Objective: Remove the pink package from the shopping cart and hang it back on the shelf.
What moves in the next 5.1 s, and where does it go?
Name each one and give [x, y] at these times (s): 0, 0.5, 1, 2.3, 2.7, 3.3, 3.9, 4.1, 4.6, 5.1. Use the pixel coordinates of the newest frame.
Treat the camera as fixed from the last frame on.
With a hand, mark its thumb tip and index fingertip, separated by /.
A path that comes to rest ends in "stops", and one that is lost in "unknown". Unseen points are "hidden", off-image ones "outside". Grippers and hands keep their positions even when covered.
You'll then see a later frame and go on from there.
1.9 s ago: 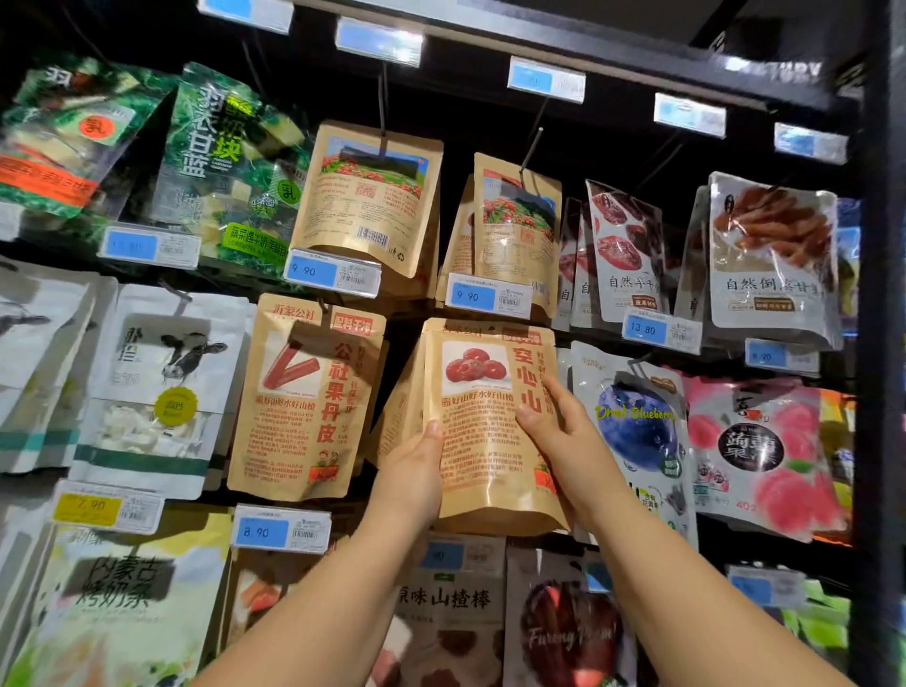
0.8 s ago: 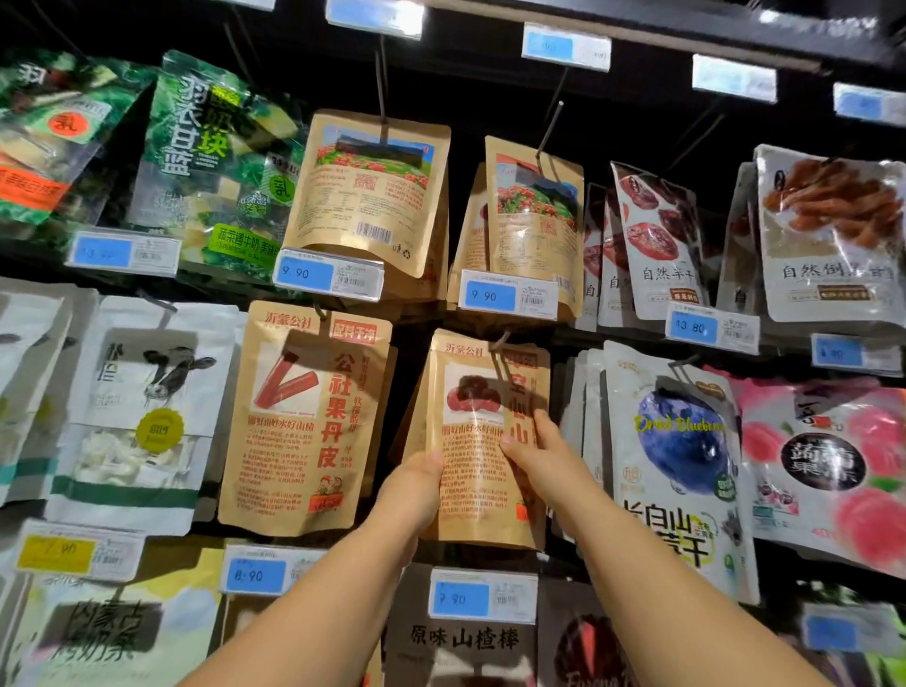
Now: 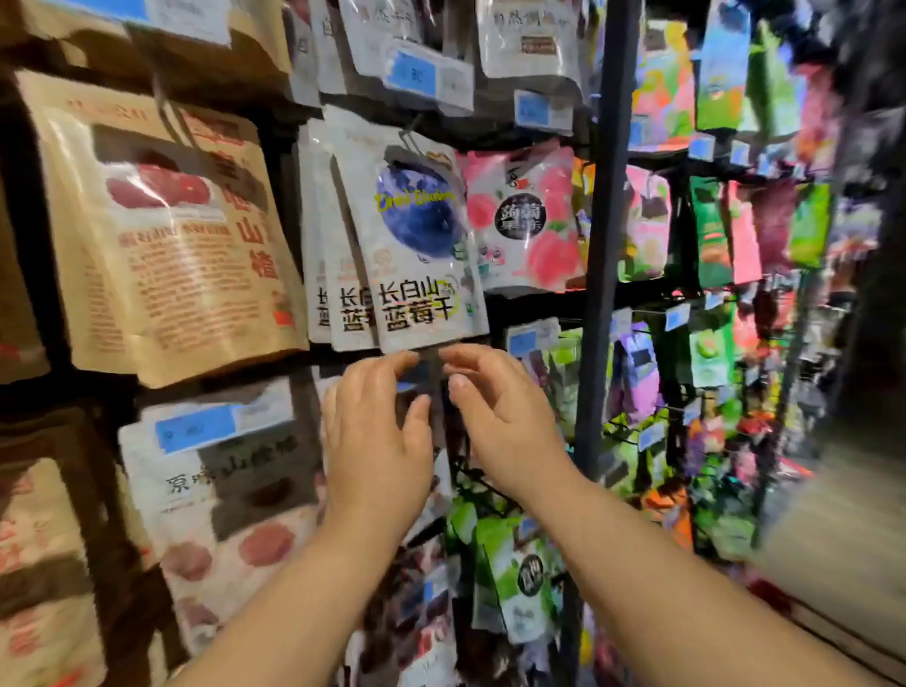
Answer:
left hand: [419, 398]/[407, 360] outside outside outside outside outside outside outside outside outside
right hand: [457, 381]/[439, 354] outside outside outside outside outside outside outside outside outside

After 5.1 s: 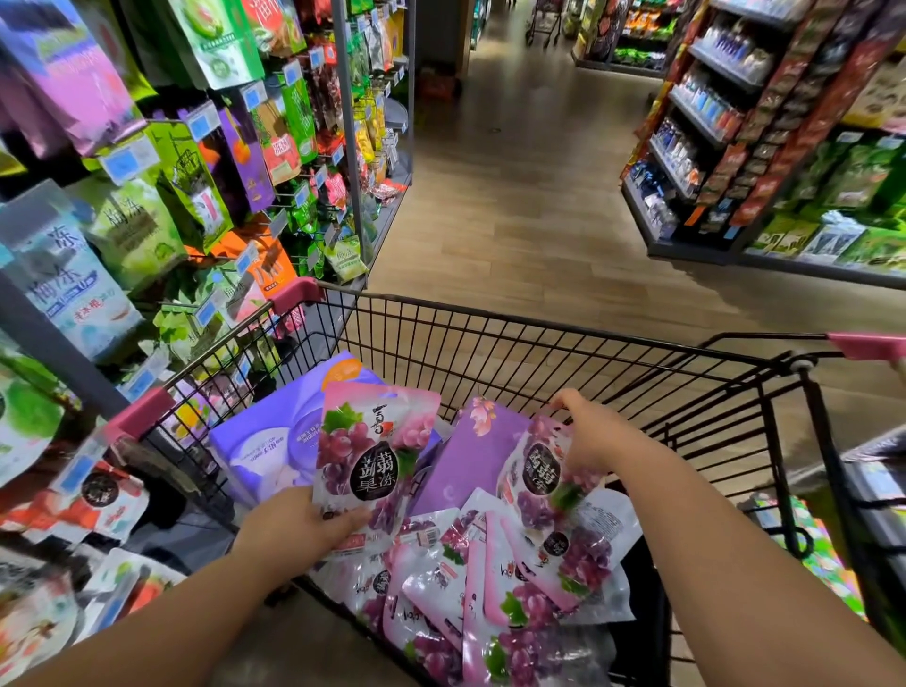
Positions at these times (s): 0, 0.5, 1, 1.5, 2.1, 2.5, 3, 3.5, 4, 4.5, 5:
pink grape jelly pouch: [374, 456] [381, 445] [384, 422] [273, 339] outside outside outside outside outside outside outside
pink grape jelly pouch: [545, 475] [515, 437] [520, 402] [373, 323] outside outside outside outside outside outside hidden
left hand: [372, 506]/[350, 512] [380, 493]/[349, 509] [390, 457]/[366, 472] [311, 382]/[301, 406] outside outside outside outside outside outside outside
right hand: [572, 478]/[553, 410] [509, 441]/[522, 437] [509, 420]/[520, 423] [402, 346]/[408, 342] outside outside outside outside outside outside outside

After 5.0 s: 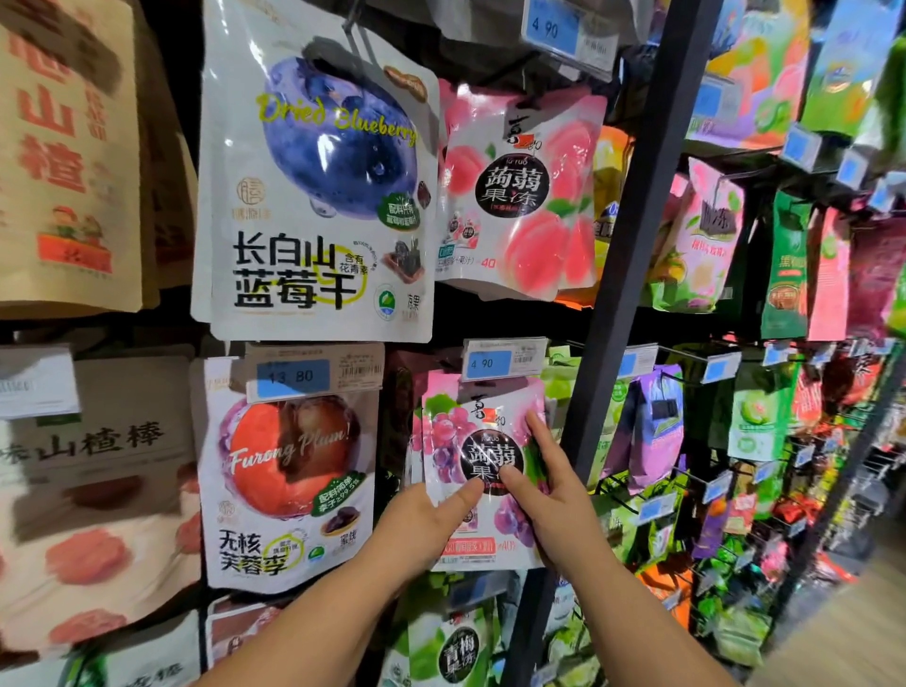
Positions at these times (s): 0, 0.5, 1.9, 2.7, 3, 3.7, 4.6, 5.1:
pink grape jelly pouch: [484, 467] [463, 460] [449, 450] stops
left hand: [478, 475]/[446, 522] [452, 444]/[442, 442] outside outside outside outside outside outside
right hand: [500, 469]/[524, 410] [473, 445]/[496, 392] outside outside outside outside outside outside

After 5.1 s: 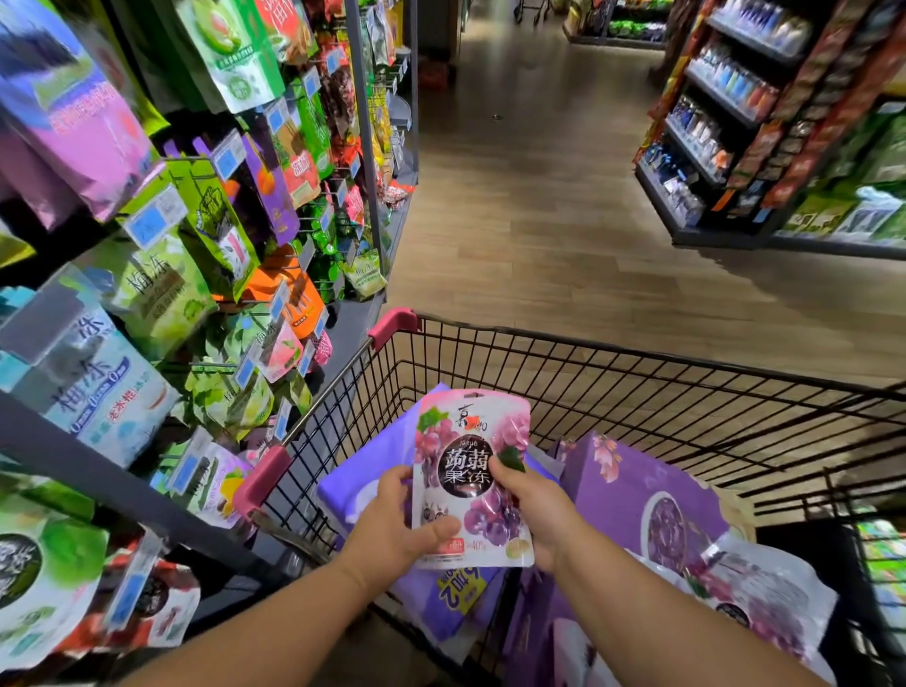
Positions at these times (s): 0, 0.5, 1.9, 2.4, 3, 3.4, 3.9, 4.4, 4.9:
pink grape jelly pouch: [471, 479] [467, 499] [535, 547] [531, 534] [495, 489] [396, 457] [82, 524] outside outside
pink grape jelly pouch: [729, 609] [729, 609] [690, 554] [662, 537] [642, 501] [551, 433] [31, 614] outside outside
left hand: [468, 529]/[433, 482] [479, 575]/[473, 533] [561, 622]/[548, 571] [570, 605]/[541, 564] [531, 558]/[506, 522] [430, 521]/[417, 503] [138, 582]/[106, 650] outside outside
right hand: [482, 464]/[469, 464] [549, 476]/[535, 492] [670, 604]/[674, 537] [657, 602]/[672, 514] [654, 528]/[655, 516] [549, 445]/[547, 448] [207, 576]/[251, 540] outside outside

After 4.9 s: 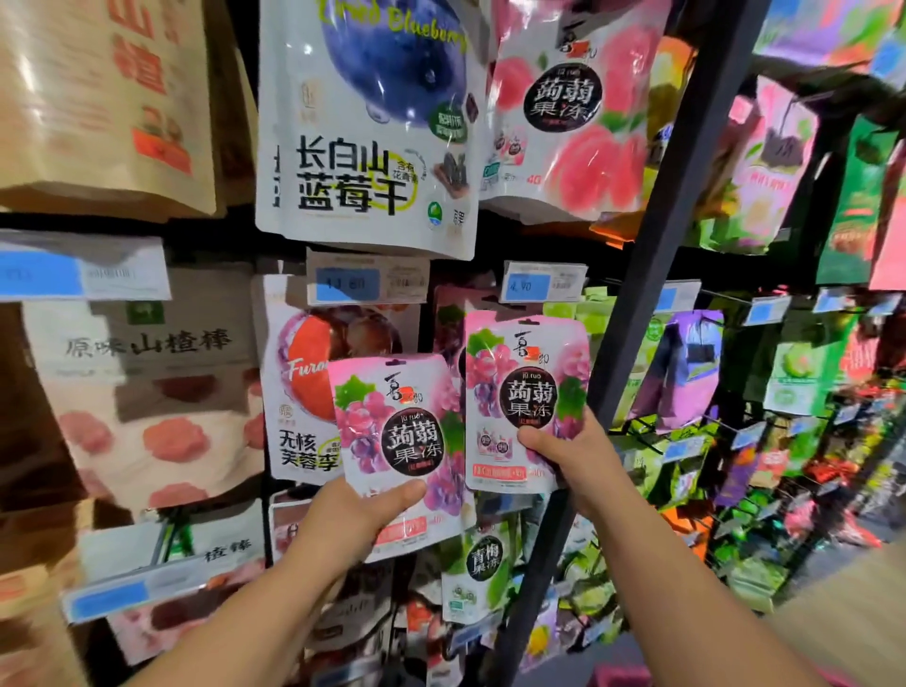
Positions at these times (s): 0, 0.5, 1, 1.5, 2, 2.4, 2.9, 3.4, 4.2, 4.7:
pink grape jelly pouch: [401, 453] [397, 439] [422, 435] [511, 411] [512, 397] [495, 389] [504, 393] stops
pink grape jelly pouch: [525, 404] [522, 384] [511, 372] [487, 304] hidden hidden hidden hidden hidden hidden
left hand: [425, 484]/[397, 498] [413, 468]/[376, 490] [449, 468]/[438, 458] [517, 444]/[512, 434] [521, 418]/[516, 416] [507, 401]/[496, 399] [523, 461]/[527, 505] outside outside outside
right hand: [509, 440]/[530, 402] [511, 420]/[524, 387] [539, 371]/[555, 373] [535, 400]/[560, 365] [535, 381]/[574, 331] [514, 374]/[532, 328] [547, 444]/[562, 404] outside outside unknown

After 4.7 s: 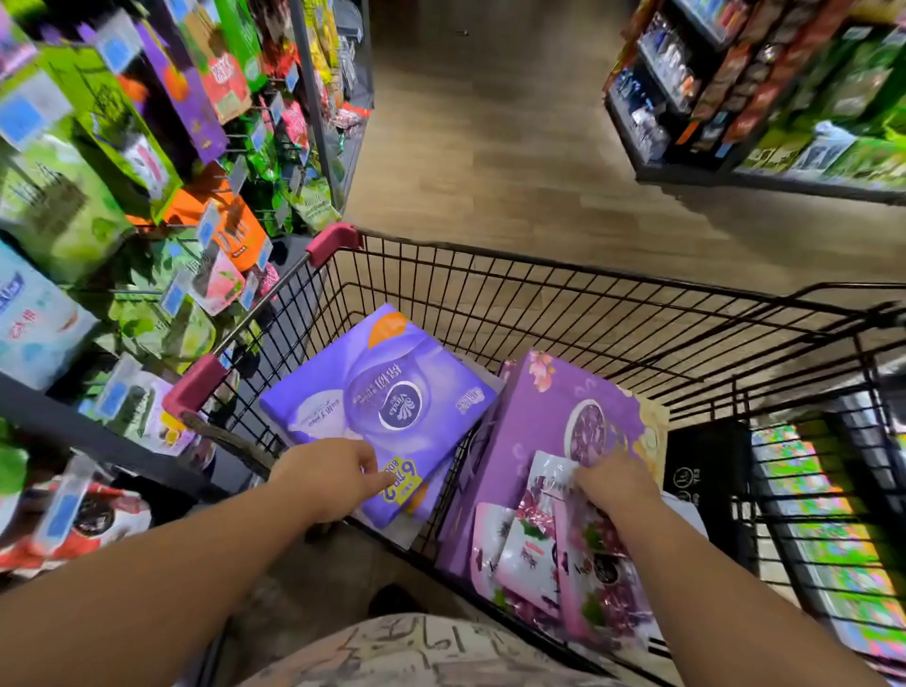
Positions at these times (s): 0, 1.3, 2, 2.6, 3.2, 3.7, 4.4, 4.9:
pink grape jelly pouch: [668, 513] [415, 459] [441, 457] [438, 461] [412, 427] [232, 418] outside outside
pink grape jelly pouch: [597, 574] [597, 574] [605, 579] [608, 593] [558, 445] [370, 375] outside outside
left hand: [396, 470]/[369, 472] [402, 515]/[399, 486] [427, 487]/[403, 482] [426, 490]/[411, 482] [420, 462]/[406, 452] [305, 407]/[318, 429] outside outside
right hand: [585, 473]/[600, 477] [410, 400]/[422, 408] [588, 533]/[609, 533] [594, 556]/[612, 557] [572, 404]/[568, 413] [418, 324]/[408, 341] outside outside

